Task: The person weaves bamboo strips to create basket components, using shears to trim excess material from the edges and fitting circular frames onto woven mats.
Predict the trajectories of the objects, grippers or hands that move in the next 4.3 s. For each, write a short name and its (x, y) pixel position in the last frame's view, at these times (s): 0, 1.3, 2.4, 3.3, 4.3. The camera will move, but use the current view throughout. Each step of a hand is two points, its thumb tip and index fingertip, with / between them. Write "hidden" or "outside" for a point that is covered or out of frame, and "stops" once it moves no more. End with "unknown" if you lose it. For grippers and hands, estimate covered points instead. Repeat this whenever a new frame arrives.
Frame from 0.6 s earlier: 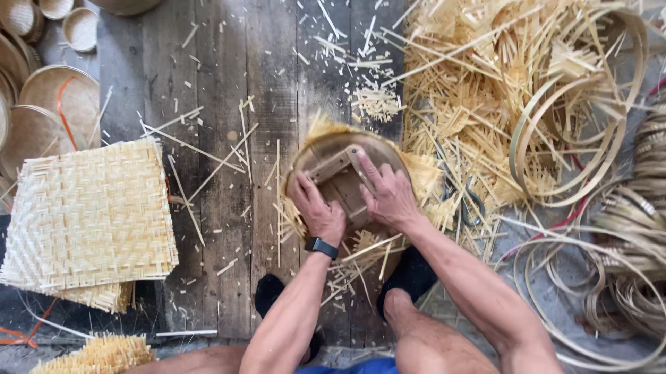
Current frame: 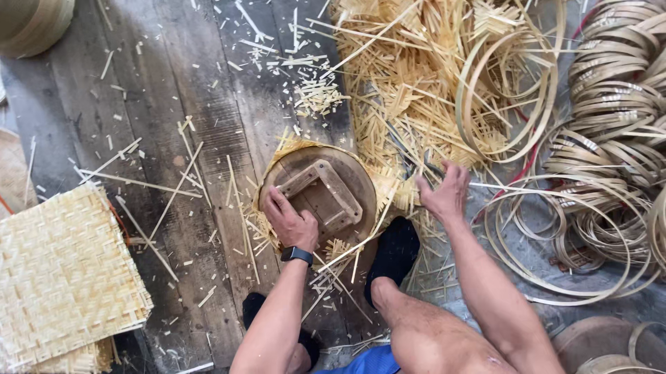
round wooden mold in a woven bamboo tray: (318, 197) (311, 207) (306, 201) stops
metal shears: (417, 163) (408, 177) (385, 174) (370, 165) (362, 158)
left hand: (299, 211)/(270, 186) (347, 196)/(306, 168) (337, 220)/(332, 178) (328, 231)/(332, 194) (342, 227)/(316, 184)
right hand: (418, 176)/(438, 163) (414, 212)/(425, 195) (390, 180)/(406, 178) (386, 170)/(398, 168) (380, 159)/(391, 155)

